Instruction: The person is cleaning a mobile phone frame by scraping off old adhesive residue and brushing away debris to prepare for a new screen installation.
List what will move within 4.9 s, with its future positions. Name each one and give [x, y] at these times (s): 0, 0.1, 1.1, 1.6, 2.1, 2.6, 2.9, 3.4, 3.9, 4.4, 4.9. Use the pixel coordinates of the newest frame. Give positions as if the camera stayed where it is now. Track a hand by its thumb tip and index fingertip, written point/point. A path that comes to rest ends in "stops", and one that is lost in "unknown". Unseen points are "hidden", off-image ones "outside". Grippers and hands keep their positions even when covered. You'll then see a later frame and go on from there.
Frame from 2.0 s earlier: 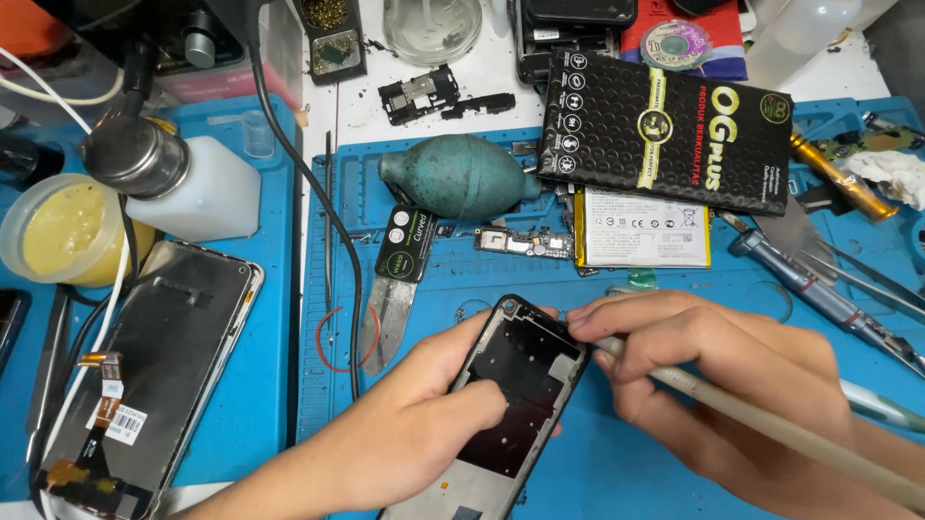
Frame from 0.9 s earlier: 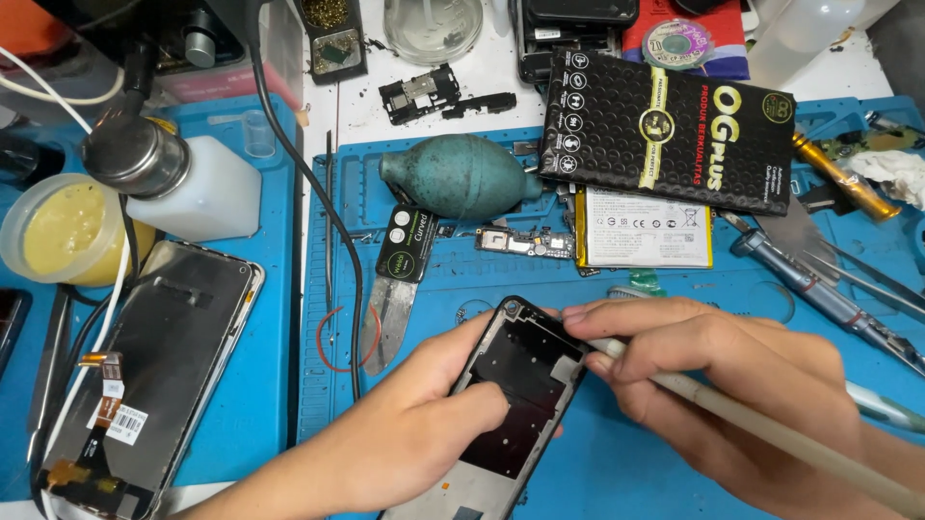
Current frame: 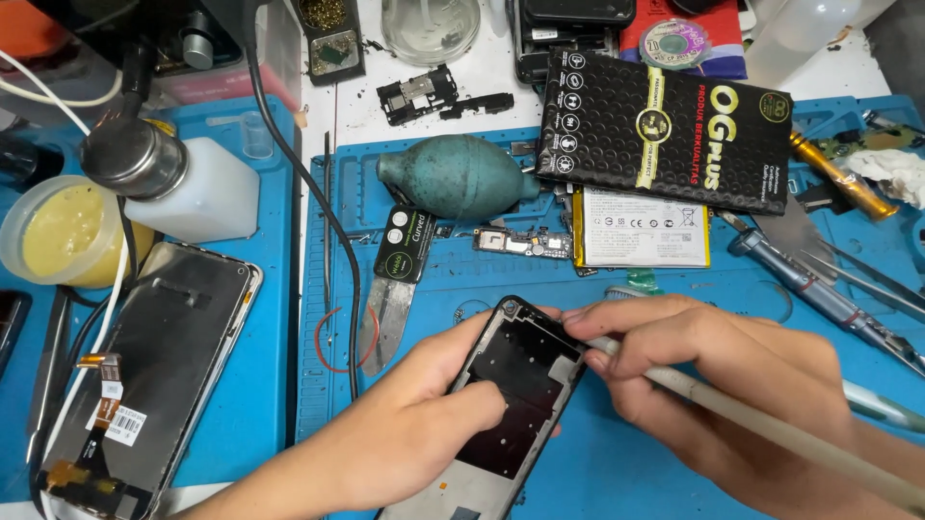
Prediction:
white-handled craft knife: [752, 419] [752, 419] [753, 416] [759, 411] [763, 271] [761, 260] [762, 259] [762, 258] [760, 258] [736, 276] [715, 287]
left hand: [526, 381]/[574, 327] [522, 384]/[568, 323] [527, 381]/[569, 323] [523, 388]/[569, 332] [505, 394]/[559, 353] [509, 392]/[565, 351] [507, 387]/[568, 334] [507, 395]/[558, 372] [508, 398]/[561, 367] [502, 393]/[564, 355] [505, 395]/[571, 336]
right hand: [614, 375]/[614, 376] [613, 374]/[613, 374] [610, 376]/[615, 377] [619, 366]/[621, 367] [633, 299]/[653, 285] [637, 293]/[647, 283] [636, 292]/[645, 283] [636, 292]/[646, 282] [636, 292]/[645, 283] [619, 317]/[636, 304] [602, 341]/[623, 311]

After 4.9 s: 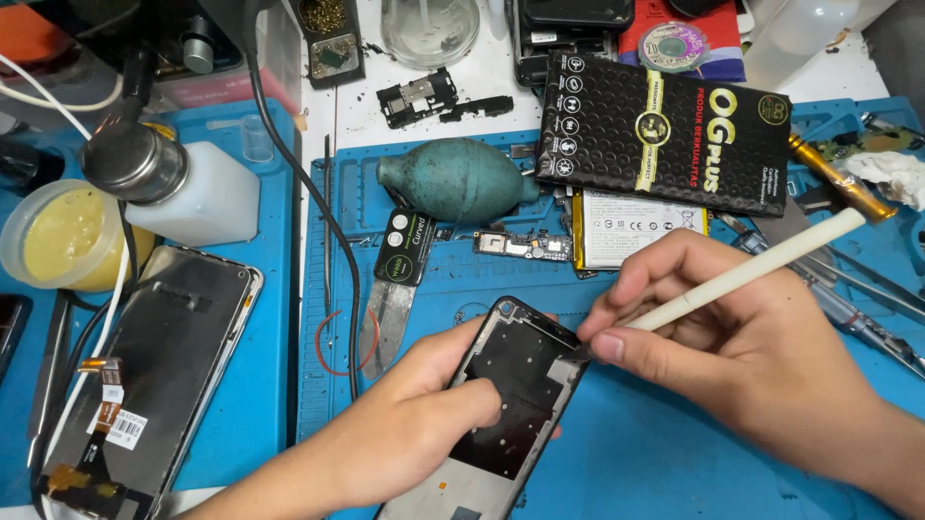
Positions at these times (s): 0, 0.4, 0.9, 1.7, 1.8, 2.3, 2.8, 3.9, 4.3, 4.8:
white-handled craft knife: [714, 289] [704, 291] [697, 295] [704, 292] [701, 295] [704, 296] [704, 297] [704, 294] [702, 300] [753, 259]
left hand: [505, 397]/[570, 338] [506, 398]/[558, 362] [502, 397]/[553, 368] [500, 400]/[549, 373] [504, 397]/[545, 379] [502, 397]/[544, 375] [502, 399]/[544, 377] [505, 392]/[552, 363] [497, 400]/[555, 374] [497, 401]/[542, 377]
right hand: [601, 342]/[622, 313] [600, 347]/[617, 308] [596, 354]/[609, 312] [602, 349]/[612, 306] [600, 349]/[610, 309] [600, 350]/[611, 310] [600, 352]/[610, 313] [599, 347]/[612, 308] [597, 350]/[607, 317] [696, 276]/[654, 297]

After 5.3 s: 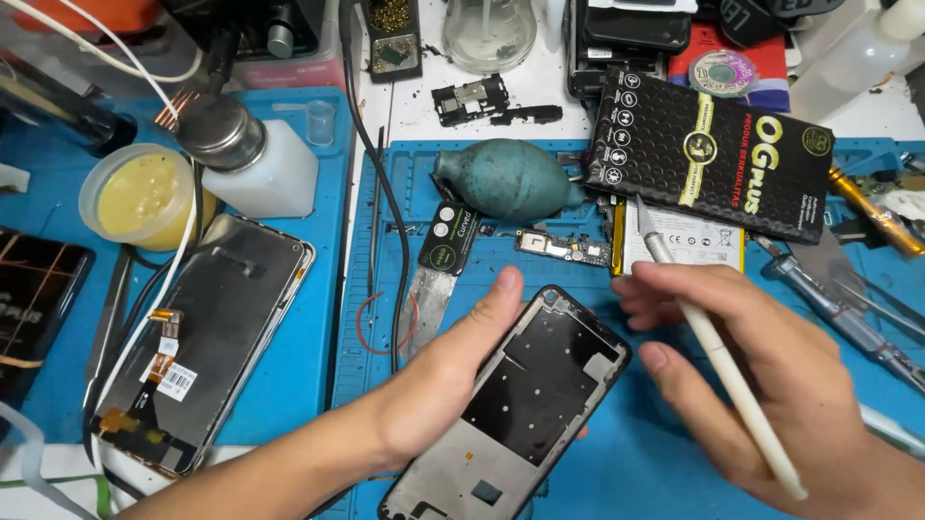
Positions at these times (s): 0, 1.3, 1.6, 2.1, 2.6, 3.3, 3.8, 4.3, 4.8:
black and grey phone frame: [506, 416] [520, 414] stops
white-handled craft knife: [718, 354] [771, 392] [762, 399] [688, 425] [682, 416] [678, 425] [672, 428] [669, 432] [663, 438]
left hand: [510, 270]/[609, 370] [522, 296]/[598, 285] [519, 294]/[597, 286] [532, 301]/[608, 300] [532, 300]/[608, 296] [533, 303]/[606, 298] [532, 300]/[602, 295] stops
right hand: [654, 349]/[644, 274] [744, 369]/[662, 326] [718, 394]/[646, 368] [617, 400]/[606, 369] [611, 394]/[611, 360] [607, 400]/[602, 371] [602, 404]/[592, 373] [597, 410]/[585, 378] [593, 417]/[581, 385]

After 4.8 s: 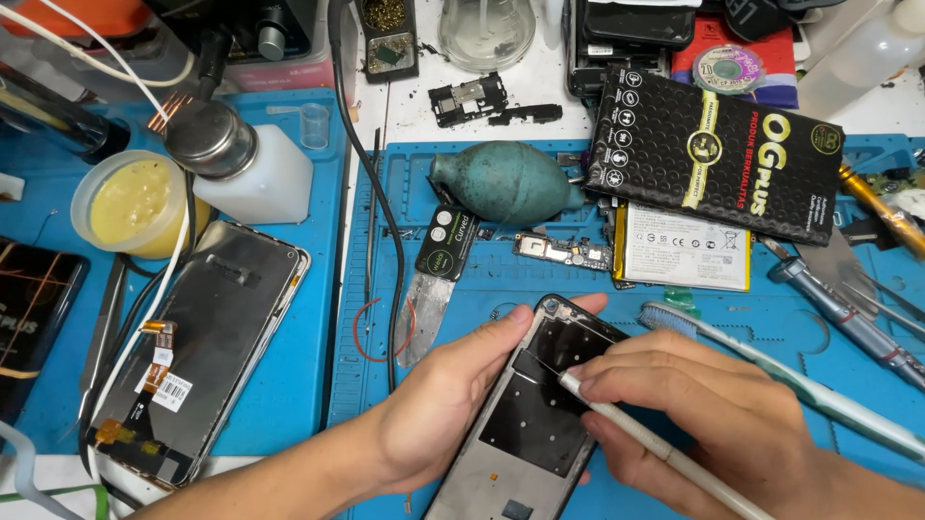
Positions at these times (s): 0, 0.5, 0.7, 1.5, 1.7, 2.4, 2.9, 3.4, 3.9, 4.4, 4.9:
white-handled craft knife: [666, 451] [669, 450] [664, 451] [659, 462] [658, 460] [660, 462] [657, 472] [653, 473] [657, 459] [660, 449] [667, 443]
right hand: [594, 427]/[581, 395] [595, 424]/[581, 391] [593, 425]/[580, 392] [587, 433]/[568, 402] [587, 435]/[570, 405] [587, 437]/[574, 408] [582, 441]/[570, 416] [582, 447]/[566, 421] [586, 431]/[573, 410] [589, 428]/[573, 394] [595, 423]/[580, 386]

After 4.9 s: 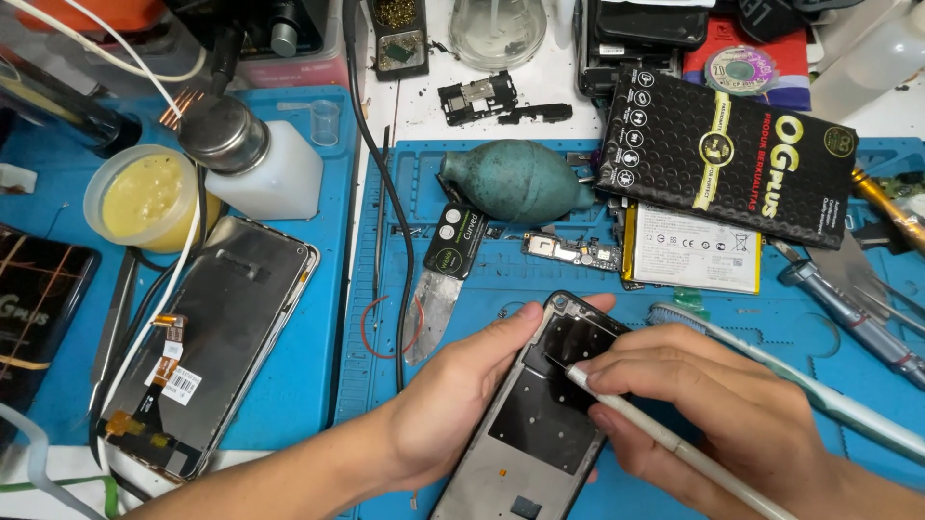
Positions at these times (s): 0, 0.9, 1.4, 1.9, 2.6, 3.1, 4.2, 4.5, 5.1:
white-handled craft knife: [678, 445] [677, 450] [681, 440] [688, 433] [700, 420] [698, 424] [711, 428] stops
right hand: [604, 424]/[590, 386] [601, 429]/[586, 391] [610, 420]/[595, 382] [615, 407]/[596, 377] [628, 391]/[616, 361] [624, 396]/[613, 365] [639, 393]/[626, 369] stops

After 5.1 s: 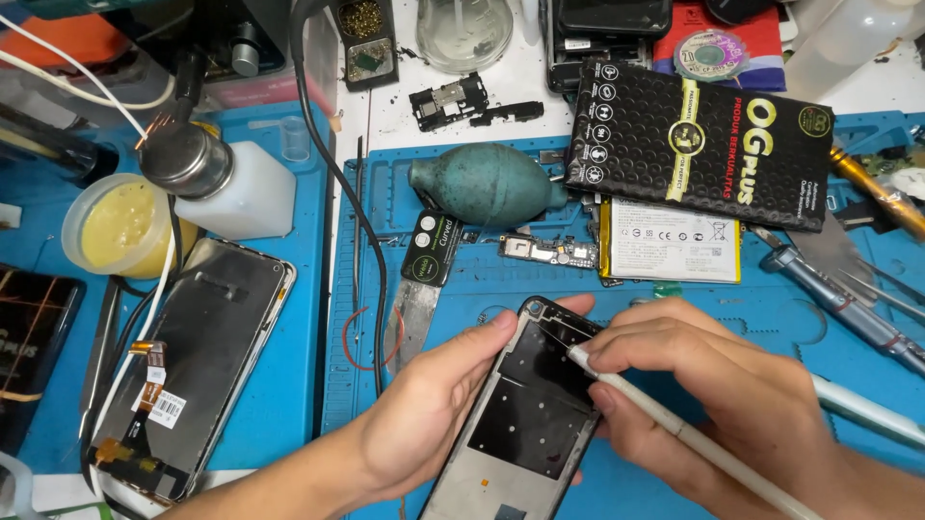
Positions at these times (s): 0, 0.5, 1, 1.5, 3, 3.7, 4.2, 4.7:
white-handled craft knife: [679, 428] [687, 426] [685, 428] [690, 425] [695, 429] [695, 426] [698, 427] [751, 419]
right hand: [608, 400]/[593, 372] [610, 392]/[599, 369] [607, 396]/[598, 373] [612, 389]/[604, 367] [614, 391]/[604, 369] [615, 385]/[608, 368] [618, 390]/[608, 367] [647, 369]/[635, 359]

